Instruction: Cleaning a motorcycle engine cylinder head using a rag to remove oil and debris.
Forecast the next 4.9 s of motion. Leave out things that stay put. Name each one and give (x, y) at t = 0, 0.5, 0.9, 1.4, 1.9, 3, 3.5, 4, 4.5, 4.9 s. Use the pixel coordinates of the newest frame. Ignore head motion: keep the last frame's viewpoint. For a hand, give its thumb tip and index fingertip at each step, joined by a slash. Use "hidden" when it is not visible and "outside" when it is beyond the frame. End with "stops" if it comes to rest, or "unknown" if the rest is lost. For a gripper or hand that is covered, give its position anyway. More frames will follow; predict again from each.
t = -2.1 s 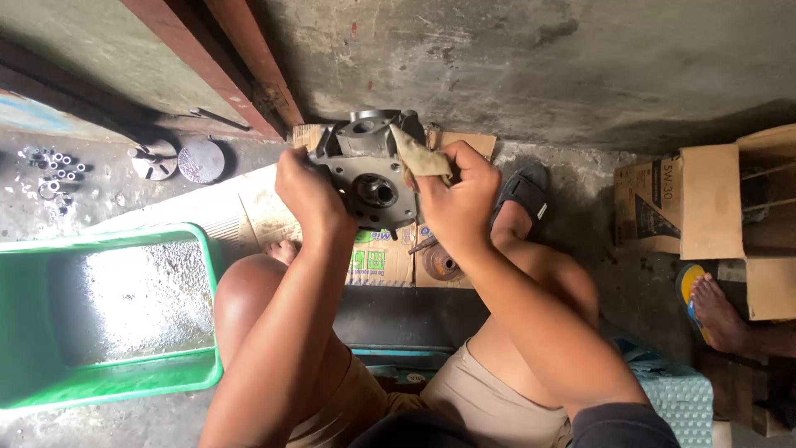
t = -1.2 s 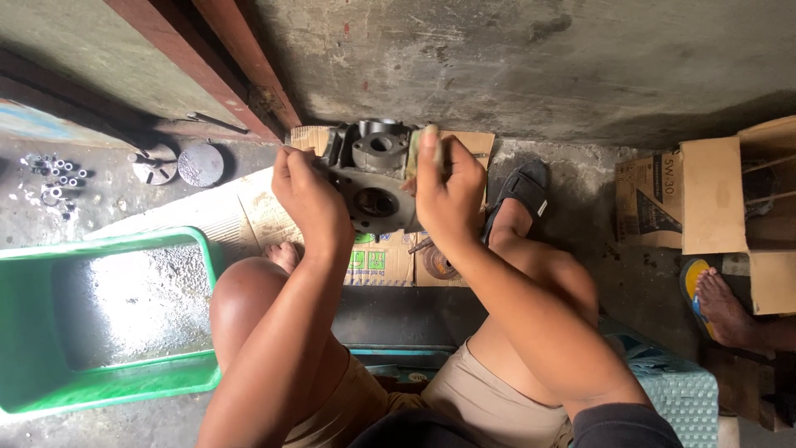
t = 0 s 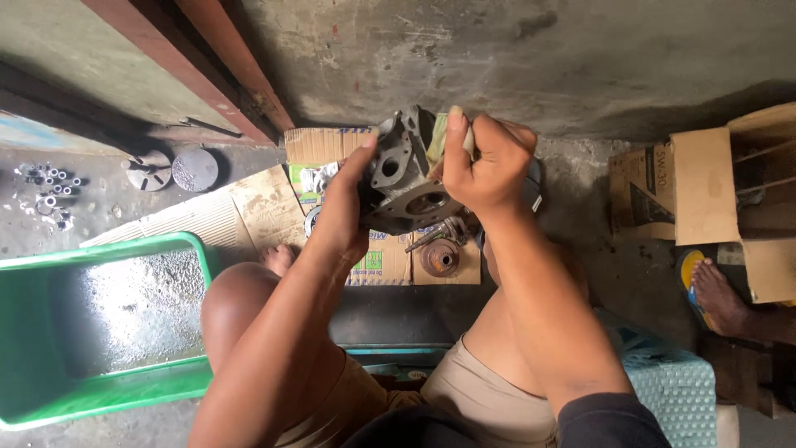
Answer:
gray finned metal cylinder head: (410, 174) (396, 169) (389, 168) (359, 164) (344, 175) (365, 181) (353, 181) stops
small stained beige rag: (442, 137) (452, 113) (452, 102) (367, 154) hidden (377, 149) (365, 148) (354, 173) (354, 190) hidden
left hand: (380, 130)/(398, 142) (362, 134)/(344, 162) (344, 135)/(356, 157) (338, 115)/(348, 147) (298, 118)/(332, 134) (333, 132)/(367, 141) (324, 129)/(350, 137) (332, 129)/(337, 129) (336, 124)/(364, 134) (327, 128)/(358, 139)
right hand: (466, 108)/(472, 164) (486, 85)/(462, 139) (482, 76)/(479, 131) (365, 161)/(365, 148) (351, 169)/(338, 112) (377, 153)/(387, 95) (373, 164)/(389, 103) (361, 179)/(358, 126) (367, 178)/(358, 130) (355, 182)/(339, 150)

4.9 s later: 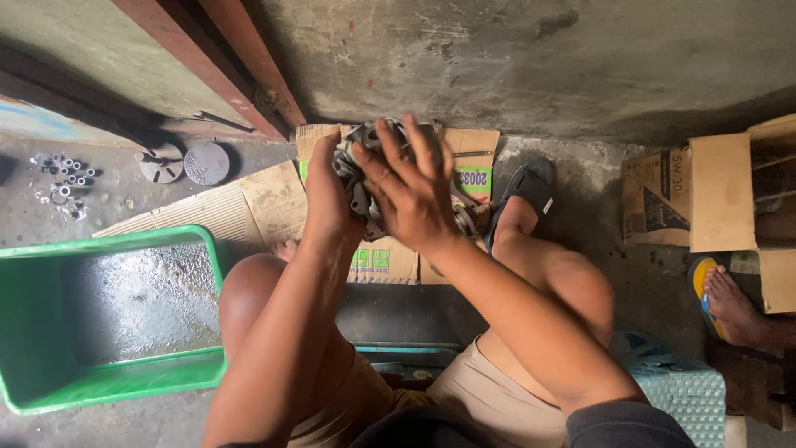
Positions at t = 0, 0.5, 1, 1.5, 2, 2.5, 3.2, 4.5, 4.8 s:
gray finned metal cylinder head: (361, 179) (361, 173) (372, 179) (373, 177) (408, 166) (449, 146) (447, 163) (429, 162) (433, 144)
small stained beige rag: hidden hidden hidden (388, 156) (484, 291) hidden hidden (588, 240) (527, 114)
left hand: (343, 125)/(372, 137) (337, 123)/(368, 137) (340, 116)/(373, 143) (346, 122)/(374, 140) (370, 116)/(407, 124) (424, 98)/(450, 103) (416, 117)/(441, 127) (382, 134)/(402, 131) (384, 114)/(409, 104)
right hand: (368, 179)/(353, 148) (357, 189)/(351, 162) (393, 154)/(389, 129) (401, 156)/(392, 138) (514, 294)/(487, 278) (604, 210)/(615, 178) (563, 182)/(576, 167) (629, 234)/(578, 210) (524, 125)/(544, 109)

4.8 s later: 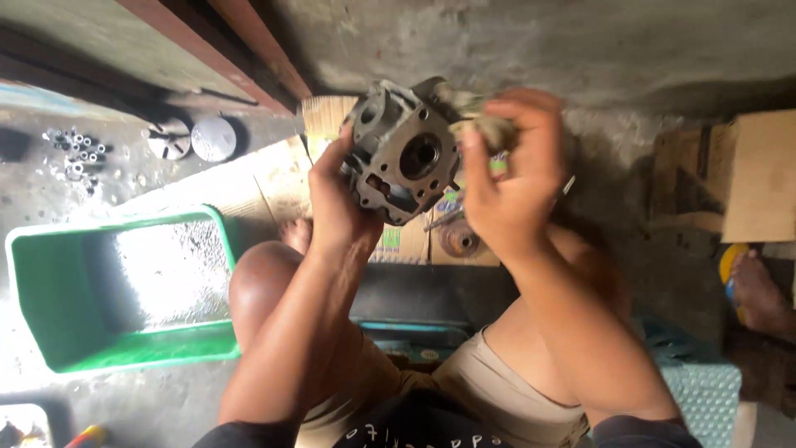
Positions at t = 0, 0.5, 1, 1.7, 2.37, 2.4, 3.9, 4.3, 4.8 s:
gray finned metal cylinder head: (403, 149) (421, 142) (427, 150) (424, 157) (422, 167) (423, 169) (404, 174) (412, 170) (411, 171)
small stained beige rag: (475, 118) (492, 95) (470, 143) (419, 192) (443, 114) (445, 113) (452, 127) stops
left hand: (352, 128)/(377, 114) (367, 157)/(390, 143) (383, 158)/(403, 156) (402, 162)/(393, 140) (390, 172)/(381, 128) (390, 173)/(381, 128) (395, 170)/(354, 123) (394, 160)/(363, 121) (399, 161)/(367, 124)
right hand: (474, 129)/(489, 113) (516, 121)/(494, 122) (492, 144)/(483, 155) (434, 198)/(443, 194) (470, 114)/(455, 104) (471, 118)/(453, 108) (454, 126)/(454, 128) (454, 111)/(452, 128) (454, 113)/(452, 127)

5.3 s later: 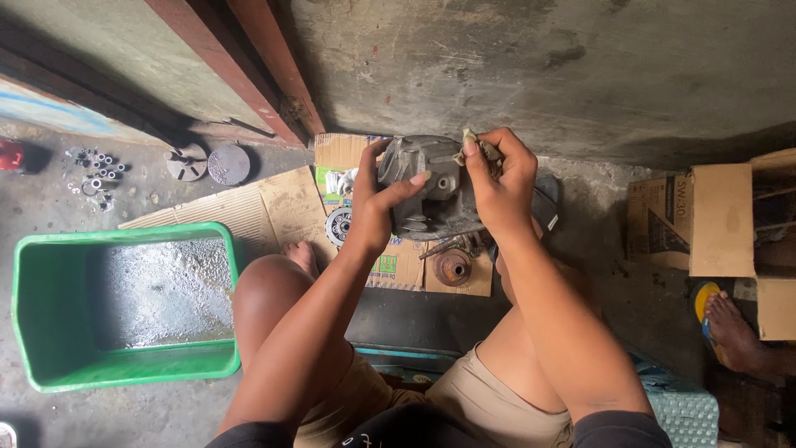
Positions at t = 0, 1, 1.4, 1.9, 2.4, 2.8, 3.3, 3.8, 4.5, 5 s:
gray finned metal cylinder head: (430, 187) (439, 194) (442, 201) (442, 200) (435, 199) (443, 197) (446, 199) (437, 197) (436, 190) (442, 180)
small stained beige rag: (478, 148) (480, 157) (482, 160) (477, 160) (477, 166) (490, 164) (489, 166) (480, 156) (477, 159) (492, 154)
left hand: (419, 170)/(388, 133) (429, 177)/(406, 131) (432, 187)/(413, 135) (434, 187)/(410, 137) (438, 201)/(404, 135) (454, 237)/(412, 124) (456, 228)/(419, 131) (451, 218)/(407, 133) (456, 237)/(394, 130) (463, 223)/(402, 127)
right hand: (474, 140)/(471, 151) (483, 148)/(478, 158) (478, 154)/(478, 160) (474, 148)/(470, 157) (473, 154)/(470, 154) (490, 153)/(492, 156) (491, 152)/(494, 159) (482, 140)/(479, 152) (471, 150)/(475, 153) (487, 143)/(492, 147)

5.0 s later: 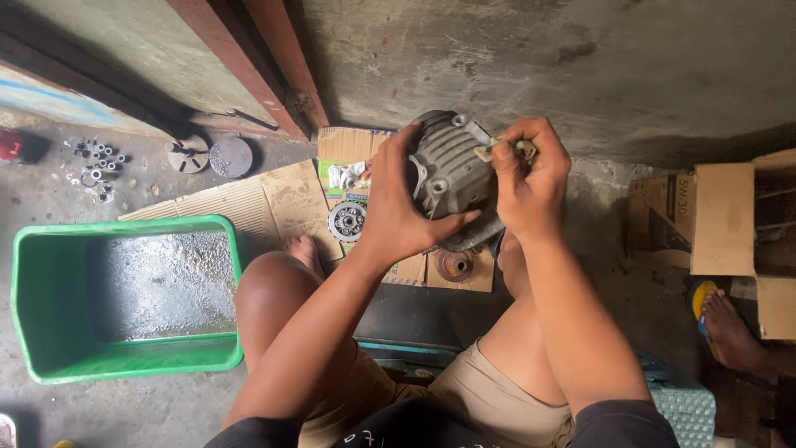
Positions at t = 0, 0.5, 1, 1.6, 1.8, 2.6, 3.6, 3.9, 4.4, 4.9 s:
gray finned metal cylinder head: (454, 174) (456, 175) (435, 203) (403, 158) (387, 149) (384, 146) (382, 157) stops
small stained beige rag: (505, 149) (508, 148) (472, 176) (435, 169) (415, 174) (418, 173) (418, 164) (413, 178) (411, 185) (417, 184)
left hand: (475, 218)/(416, 120) (469, 222)/(423, 121) (431, 154)/(409, 173) (354, 134)/(364, 149) (332, 124)/(345, 137) (331, 125)/(342, 143) (327, 133)/(336, 157) stops
right hand: (500, 138)/(505, 142) (509, 137)/(508, 145) (466, 165)/(469, 169) (427, 169)/(431, 169) (411, 179)/(409, 174) (405, 183)/(427, 168) (417, 174)/(428, 187) (408, 185)/(427, 191) (414, 183)/(425, 191) (404, 182)/(422, 193)

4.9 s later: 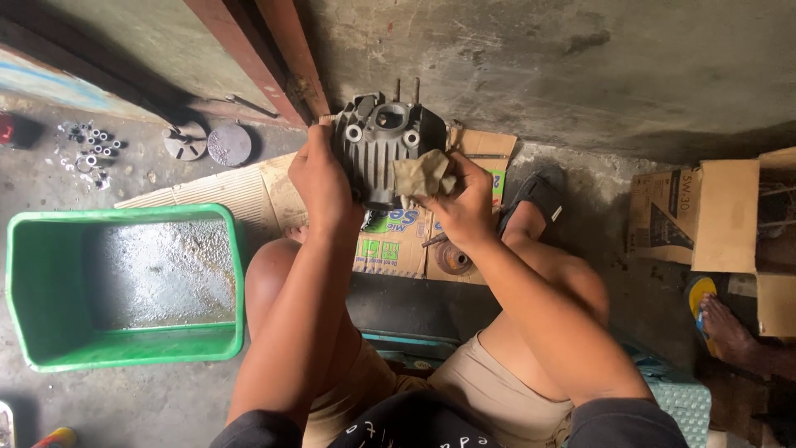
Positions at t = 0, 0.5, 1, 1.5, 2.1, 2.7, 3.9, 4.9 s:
small stained beige rag: (423, 175) (421, 175) (429, 160) (426, 163) (422, 171) (420, 162) (429, 153) (443, 146)
left hand: (330, 123)/(338, 150) (337, 128)/(344, 158) (342, 128)/(353, 163) (343, 131)/(357, 156) (340, 127)/(351, 157) (346, 128)/(351, 162) (357, 136)/(367, 173) (360, 138)/(366, 177)
right hand: (410, 173)/(428, 184) (418, 183)/(431, 178) (438, 166)/(428, 165) (414, 164)/(428, 170) (413, 172)/(428, 175) (419, 166)/(425, 171) (423, 150)/(432, 167) (433, 140)/(432, 162)

